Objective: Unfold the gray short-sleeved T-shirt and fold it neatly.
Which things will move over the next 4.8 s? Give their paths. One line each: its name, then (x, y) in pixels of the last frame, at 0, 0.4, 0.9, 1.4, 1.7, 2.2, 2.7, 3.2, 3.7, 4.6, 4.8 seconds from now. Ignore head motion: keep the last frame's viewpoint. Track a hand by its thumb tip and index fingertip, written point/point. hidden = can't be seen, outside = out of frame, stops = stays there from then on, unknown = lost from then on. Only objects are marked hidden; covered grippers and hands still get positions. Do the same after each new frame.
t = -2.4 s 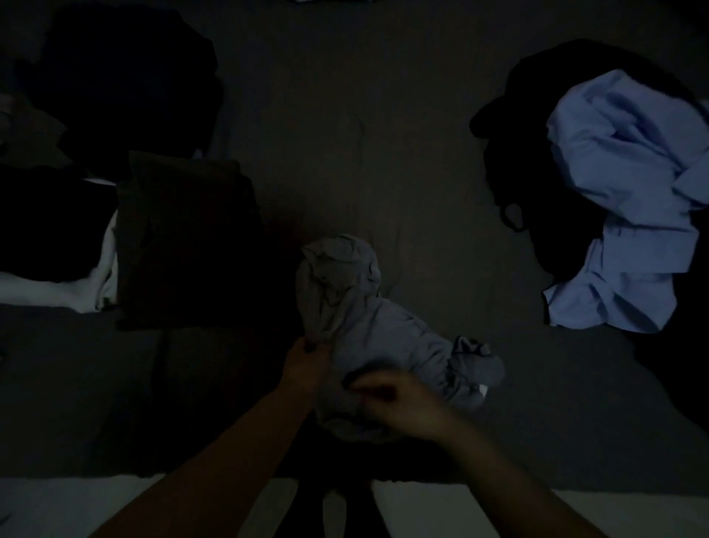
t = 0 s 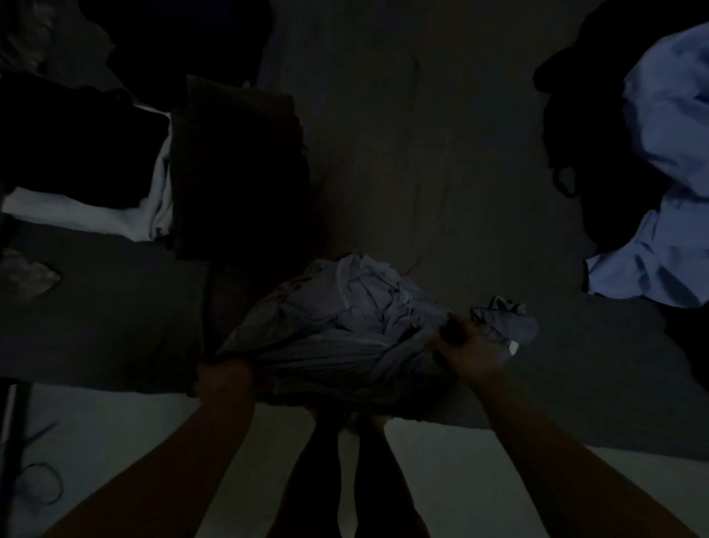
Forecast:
gray short-sleeved T-shirt: (352, 331) (363, 323) (370, 329) (377, 335) (358, 332) (344, 331) (438, 279) (539, 358) (578, 226) hidden hidden
left hand: (235, 342)/(218, 356) (388, 381)/(382, 340) unknown
right hand: (428, 334)/(442, 317) (441, 374)/(453, 359) unknown

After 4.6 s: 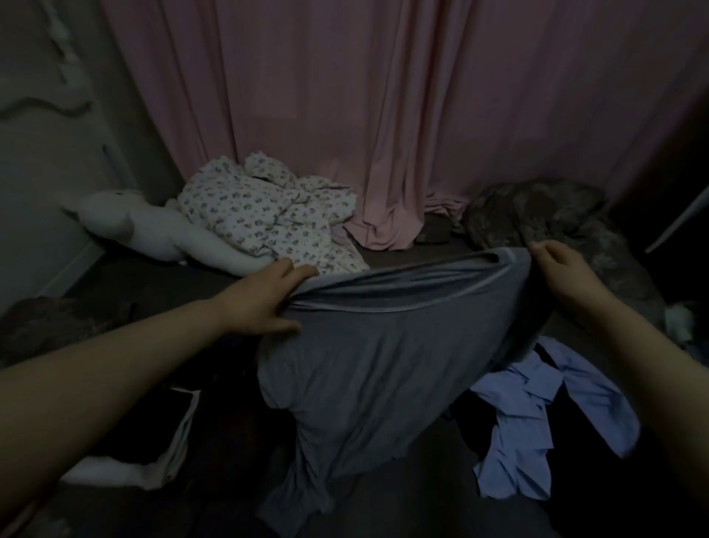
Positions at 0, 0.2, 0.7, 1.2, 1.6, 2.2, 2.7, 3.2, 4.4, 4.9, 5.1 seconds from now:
gray short-sleeved T-shirt: (377, 372) (384, 373) (370, 350) (357, 341) (329, 356) (305, 359) (306, 355) (309, 354) (346, 329) (369, 291) (363, 301)
left hand: (303, 323)/(312, 274) (289, 283)/(304, 276) (276, 219)/(285, 219) (275, 171)/(285, 181) (282, 209)/(291, 204) (311, 179)/(327, 172) (322, 182)/(343, 178) (281, 159)/(297, 149) (257, 164)/(268, 166) (279, 78)/(267, 94) (291, 127)/(284, 150)
right hand: (527, 240)/(520, 256) (510, 270)/(508, 261) (520, 223)/(511, 222) (504, 228)/(517, 270) (495, 256)/(488, 256) (358, 350)/(345, 334) (372, 290)/(348, 256) (366, 292)/(356, 300) (500, 189)/(496, 192) (501, 97)/(522, 122) (473, 139)/(499, 159)

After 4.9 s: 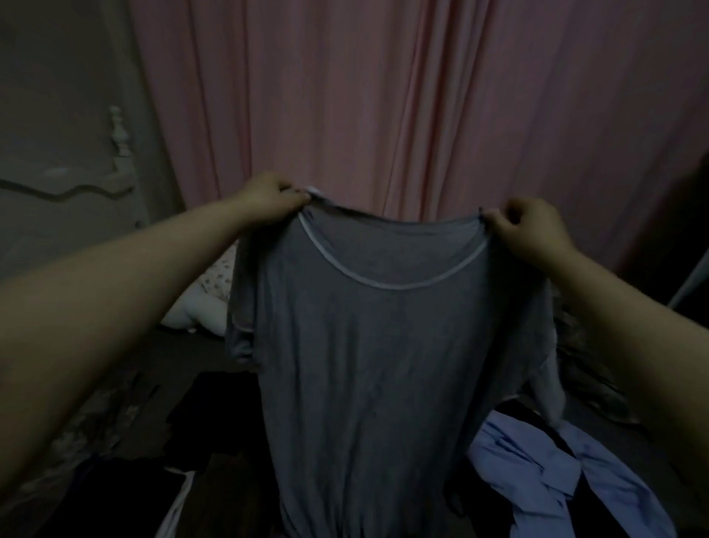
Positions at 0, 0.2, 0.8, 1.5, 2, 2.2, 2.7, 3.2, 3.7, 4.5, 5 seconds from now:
gray short-sleeved T-shirt: (377, 372) (371, 381) (380, 405) (393, 412) (360, 437) (356, 429) (343, 387) (357, 262) (358, 271) (367, 512) outside
left hand: (306, 192)/(295, 202) (312, 226)/(304, 243) (393, 262)/(402, 269) (404, 287)/(382, 288) (377, 302)/(382, 307) (361, 295)/(370, 299) (299, 241)/(299, 247) (285, 112)/(284, 112) (313, 162)/(310, 166) outside unknown
right hand: (485, 208)/(504, 227) (465, 238)/(488, 257) (395, 259)/(392, 268) (413, 300)/(422, 281) (392, 405)/(386, 401) (380, 425)/(381, 432) (423, 345)/(429, 352) (451, 188)/(441, 192) (469, 202)/(466, 221) (464, 482)/(470, 492) (386, 508)/(398, 500)

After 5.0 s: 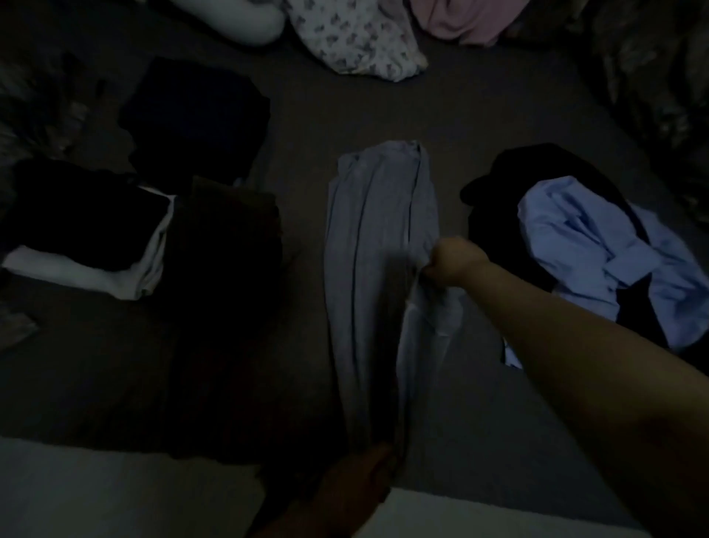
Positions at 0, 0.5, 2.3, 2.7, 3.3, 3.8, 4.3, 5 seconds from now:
gray short-sleeved T-shirt: (379, 294) (380, 291) (382, 279) (381, 263) (375, 247) (379, 223) (380, 249) (381, 284)
right hand: (424, 269)/(438, 262) (420, 360)/(423, 369) (438, 280)/(445, 277) (417, 183)/(423, 189) (421, 163)/(410, 166) (427, 123)/(433, 113) (410, 196)/(420, 180) (376, 413)/(390, 406)

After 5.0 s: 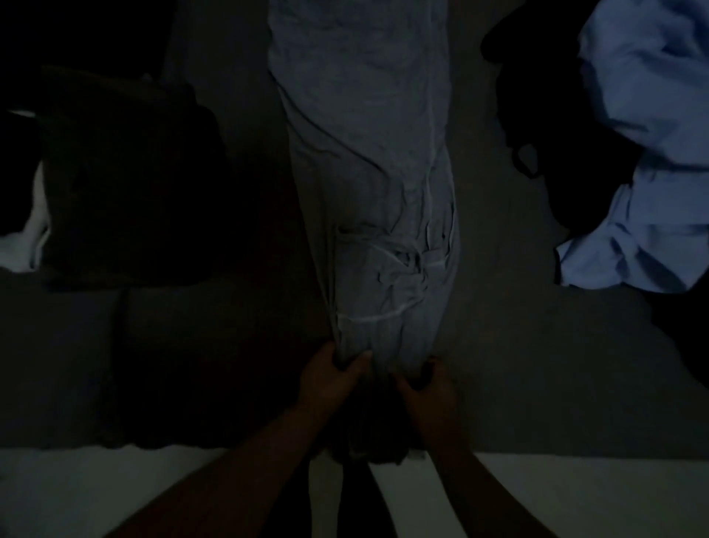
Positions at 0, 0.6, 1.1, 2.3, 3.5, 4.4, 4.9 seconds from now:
gray short-sleeved T-shirt: (377, 200) (371, 149) (369, 122) (371, 229) (366, 150) (369, 184) (366, 324)
left hand: (369, 353)/(356, 341) (358, 289)/(367, 308) (349, 245)/(323, 244) (327, 410)/(347, 376) (325, 252)/(311, 249) (338, 288)/(344, 269) (281, 345)/(298, 337)
right hand: (390, 371)/(408, 359) (416, 301)/(412, 305) (412, 250)/(431, 245) (434, 412)/(405, 378) (432, 248)/(439, 257) (406, 281)/(392, 254) (415, 327)/(407, 323)

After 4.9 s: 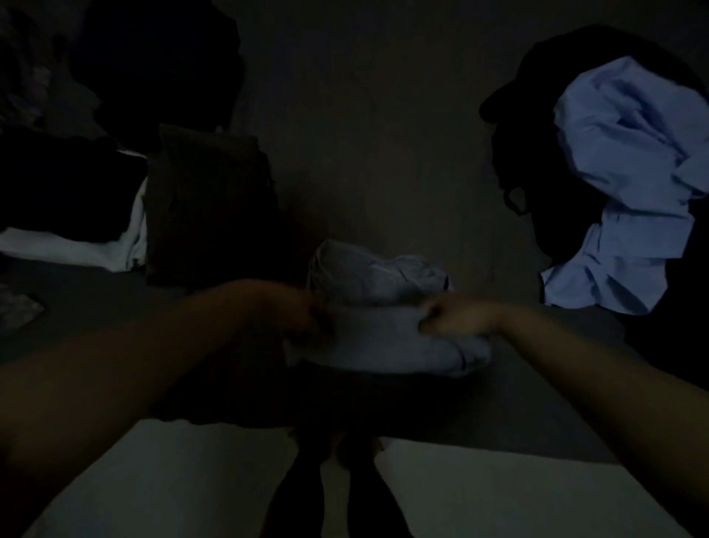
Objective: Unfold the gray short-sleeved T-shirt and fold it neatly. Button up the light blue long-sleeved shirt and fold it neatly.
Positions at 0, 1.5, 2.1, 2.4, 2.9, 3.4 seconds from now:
gray short-sleeved T-shirt: (382, 316) (31, 145) outside (12, 177) (8, 176) hidden
left hand: (315, 334)/(326, 331) (20, 133)/(16, 113) outside (98, 200)/(96, 171) (223, 180)/(230, 183) (496, 301)/(465, 265)
right hand: (419, 326)/(413, 324) (91, 149)/(100, 146) (83, 193)/(124, 180) (110, 229)/(124, 193) (227, 236)/(227, 218) (664, 254)/(707, 244)

